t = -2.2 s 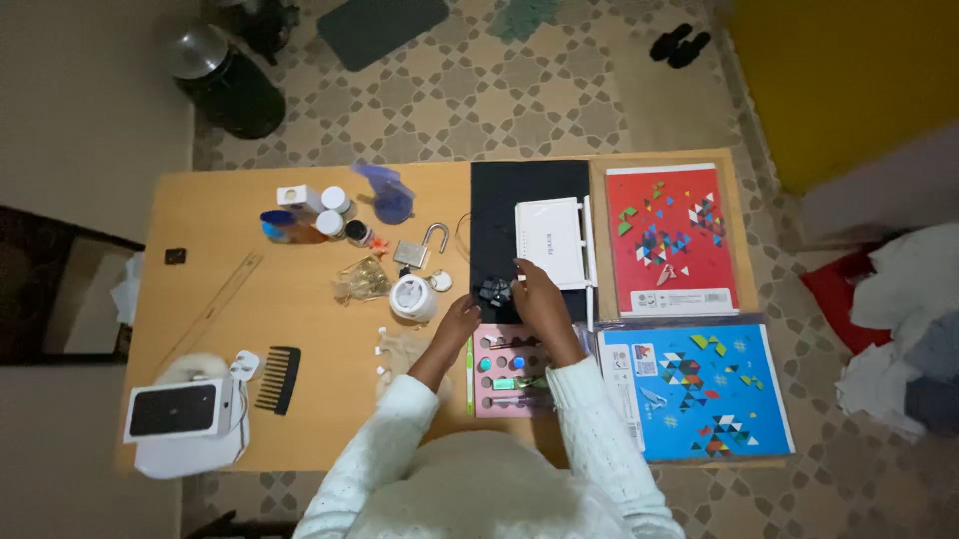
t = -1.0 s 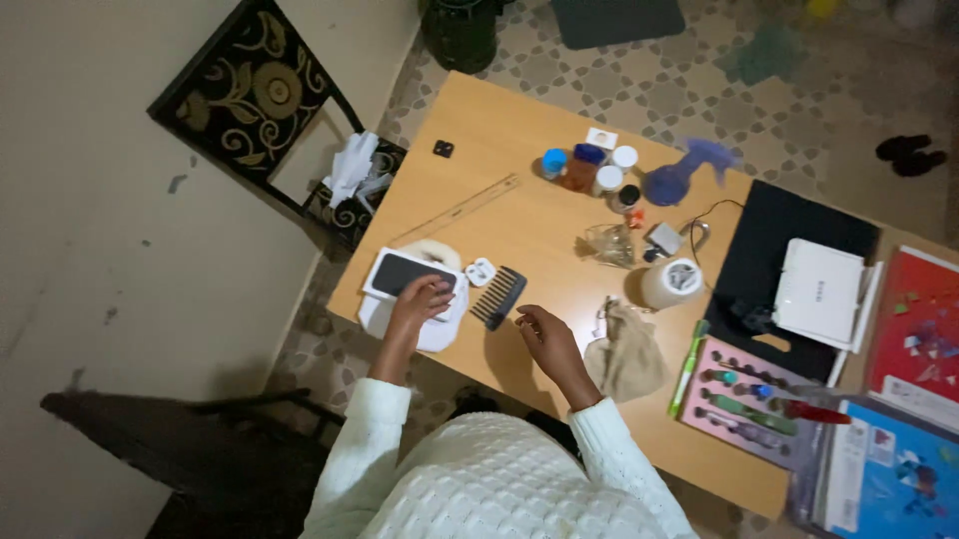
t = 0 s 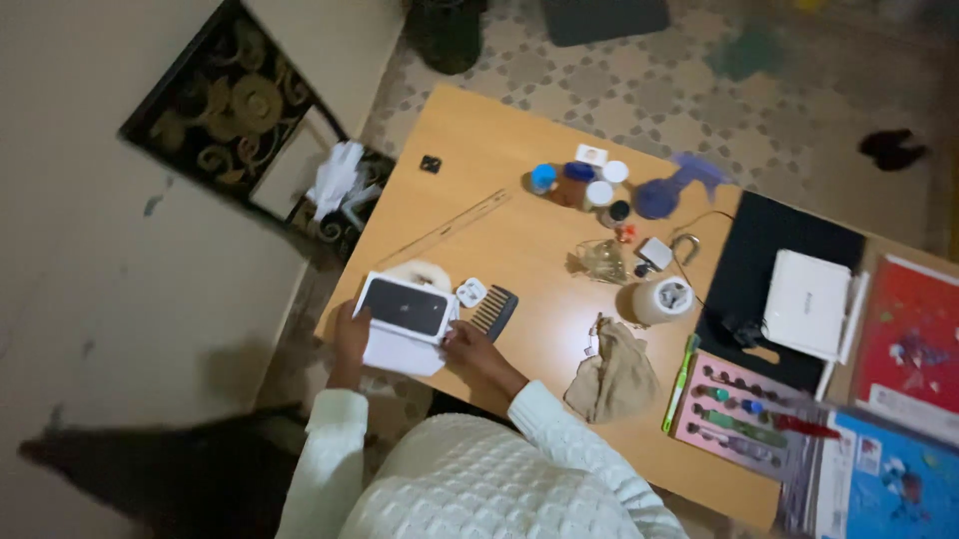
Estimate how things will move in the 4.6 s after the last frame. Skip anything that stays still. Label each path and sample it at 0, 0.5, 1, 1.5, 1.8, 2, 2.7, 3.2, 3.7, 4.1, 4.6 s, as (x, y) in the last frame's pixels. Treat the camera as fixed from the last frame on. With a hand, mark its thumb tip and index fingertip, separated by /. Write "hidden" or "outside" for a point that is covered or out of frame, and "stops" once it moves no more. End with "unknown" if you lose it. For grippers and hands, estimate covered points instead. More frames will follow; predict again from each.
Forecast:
white iPhone box: (406, 307) (413, 312) (490, 332) (608, 394) (729, 482) (772, 514) (885, 506) (858, 459) (882, 461) (922, 480) (914, 485)
left hand: (369, 303)/(362, 294) (380, 298)/(384, 290) (435, 295)/(451, 289) (570, 366)/(580, 359) (687, 442)/(698, 431) (727, 481)/(732, 460) (828, 490)/(826, 465) (828, 474)/(827, 458) (829, 464)/(825, 435) (858, 493)/(851, 456) (798, 468)/(794, 447)
right hand: (446, 340)/(443, 327) (443, 349)/(453, 344) (511, 370)/(522, 345) (617, 440)/(626, 415) outside/(765, 512) outside outside (874, 507)/(885, 499) (878, 508)/(956, 494) (889, 516)/outside (903, 516)/(928, 484)

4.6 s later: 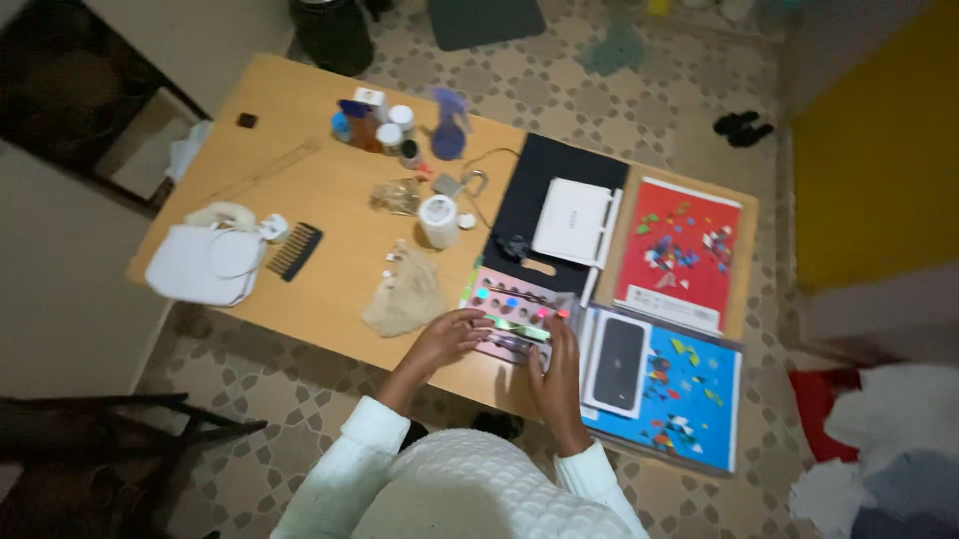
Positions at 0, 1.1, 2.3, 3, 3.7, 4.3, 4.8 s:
small white earbuds: (388, 266) (399, 262) (388, 282) (530, 368) (537, 350) (544, 347) hidden
left hand: (471, 325)/(483, 315) (248, 285)/(268, 283) (365, 254)/(378, 242) (414, 293)/(428, 291) (469, 328)/(479, 325) (471, 319)/(480, 318) (404, 306)/(413, 302)
right hand: (532, 348)/(549, 318) (354, 287)/(357, 265) (372, 274)/(374, 268) (521, 369)/(525, 364) (542, 356)/(543, 349) (547, 347)/(553, 345) (446, 318)/(445, 315)

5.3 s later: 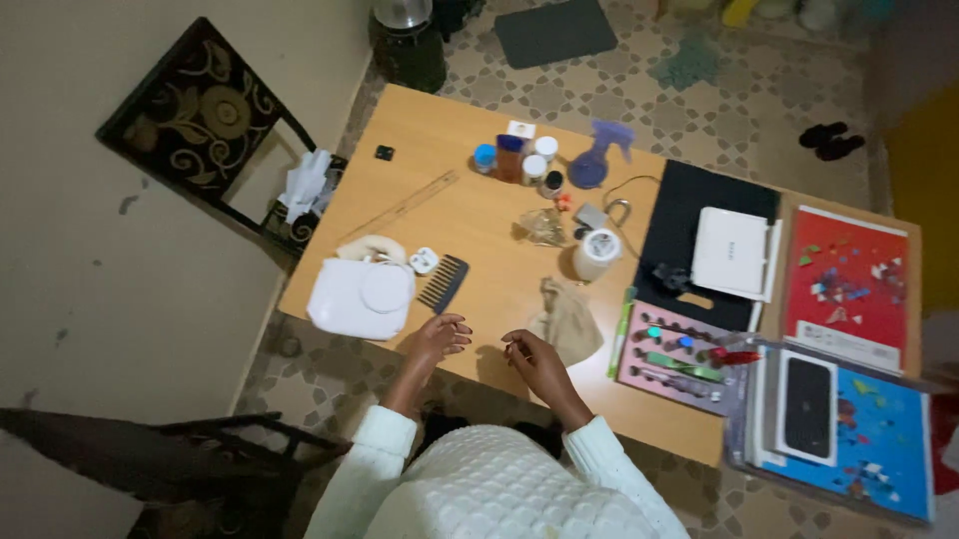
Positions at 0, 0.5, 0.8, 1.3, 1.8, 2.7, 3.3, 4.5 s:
coiled white charging cable: (385, 286) (385, 286) (385, 286) (380, 276) (344, 257) (374, 271) (433, 314) (803, 424)
white charger plug: (424, 260) (424, 260) (424, 260) (424, 260) (402, 240) (427, 276) (458, 330) (810, 453)
left hand: (453, 322)/(461, 320) (385, 310)/(389, 304) (372, 306)/(372, 295) (371, 298)/(374, 295) (340, 276)/(350, 271) (358, 286)/(369, 280) (410, 320)/(423, 310) (741, 415)/(751, 418)
right hand: (508, 347)/(504, 343) (437, 341)/(434, 333) (422, 319)/(425, 310) (407, 290)/(411, 284) (396, 255)/(400, 237) (425, 287)/(442, 260) (450, 344)/(476, 315) (795, 466)/(844, 464)

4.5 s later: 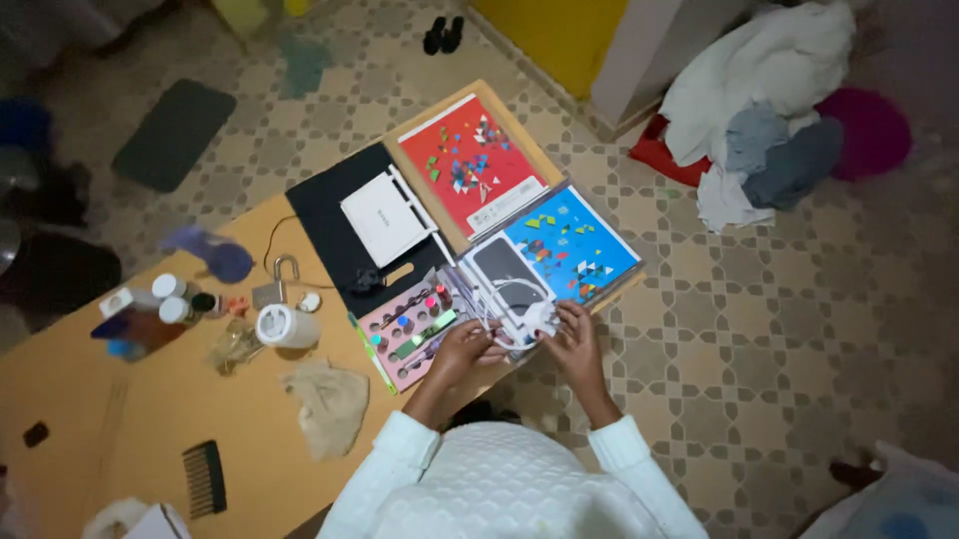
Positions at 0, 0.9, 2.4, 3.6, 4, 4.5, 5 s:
coiled white charging cable: (509, 310) (575, 245) (581, 236) (580, 241) (583, 243) (582, 239) (597, 239)
white charger plug: (539, 317) (595, 238) (585, 246) (582, 253) (581, 255) (584, 250) (596, 244)
left hand: (489, 333)/(500, 325) (566, 259)/(573, 258) (600, 255)/(576, 229) (600, 256)/(579, 235) (601, 258)/(581, 236) (601, 255)/(576, 232) (520, 282)/(516, 271)
right hand: (541, 335)/(563, 303) (597, 246)/(603, 214) (596, 251)/(598, 230) (591, 249)/(592, 238) (586, 242)/(591, 238) (598, 221)/(599, 218) (577, 248)/(568, 241)

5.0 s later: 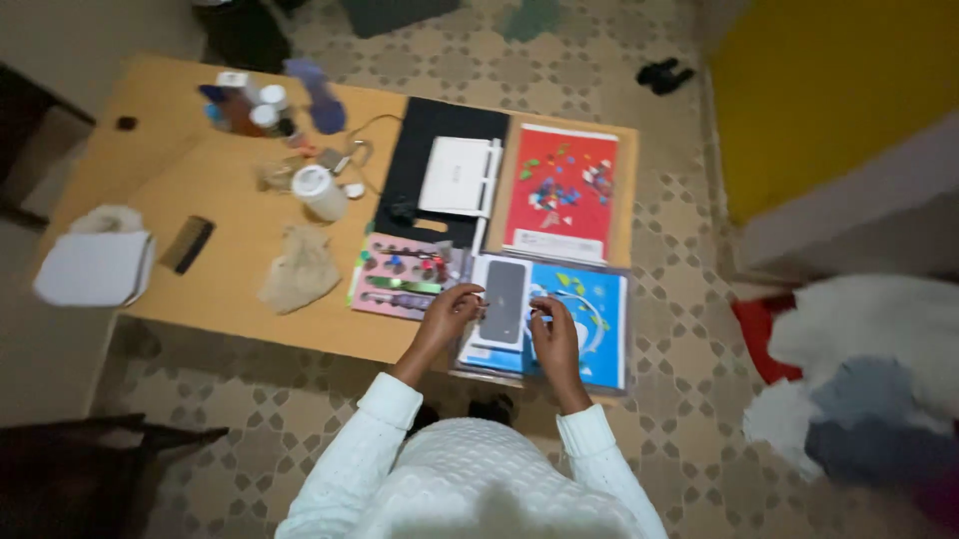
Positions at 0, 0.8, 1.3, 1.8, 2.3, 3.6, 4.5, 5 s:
clear plastic ruler: (162, 177) (162, 177) (162, 177) (162, 177) (162, 177) (164, 176) (172, 142) (209, 149)
left hand: (475, 302)/(482, 291) (220, 338)/(231, 328) (160, 330)/(176, 322) (151, 278)/(160, 274) (95, 249)/(83, 237) (119, 213)/(108, 208) (144, 203)/(147, 199) (182, 221)/(204, 206)
right hand: (535, 313)/(535, 302) (262, 344)/(259, 334) (207, 304)/(204, 296) (223, 242)/(225, 232) (177, 249)/(173, 238) (181, 240)/(188, 224) (123, 229)/(131, 218) (196, 240)/(194, 234)

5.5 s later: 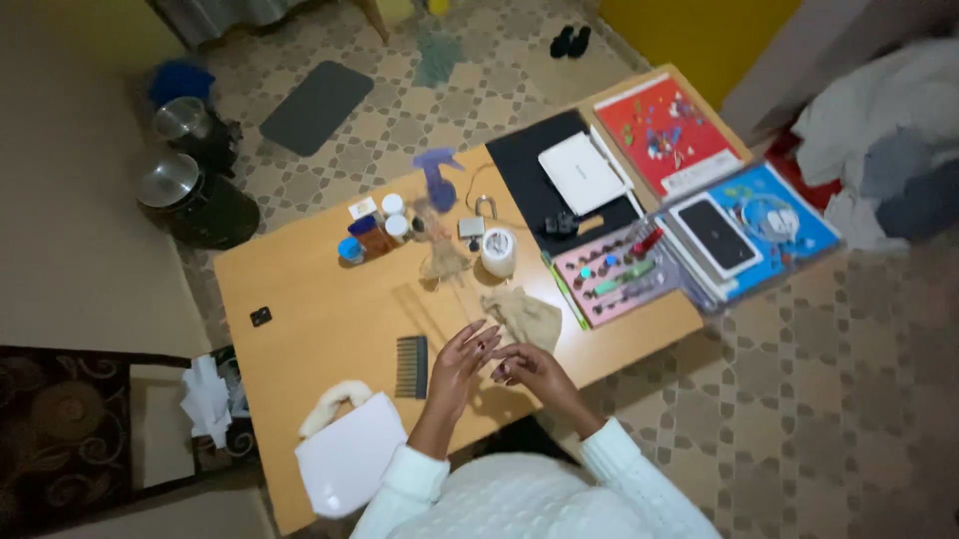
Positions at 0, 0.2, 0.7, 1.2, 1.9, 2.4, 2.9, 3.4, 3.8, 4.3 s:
clear plastic ruler: (454, 281) (471, 270) (611, 249) (659, 241) (650, 165) (625, 154) (636, 143) stops
left hand: (480, 346)/(482, 323) (496, 355)/(498, 330) (651, 326)/(644, 301) (705, 290)/(693, 275) (681, 227)/(675, 212) (670, 208)/(668, 201) (662, 206)/(660, 202) (663, 203)/(661, 197) (676, 173)/(661, 146) (610, 271)/(573, 252)
right hand: (508, 364)/(496, 356) (522, 374)/(511, 366) (668, 353)/(656, 340) (725, 319)/(713, 307) (713, 237)/(704, 231) (674, 185)/(668, 184) (678, 179)/(680, 167) (665, 181)/(659, 157) (669, 176)/(663, 153) (658, 231)/(638, 210)

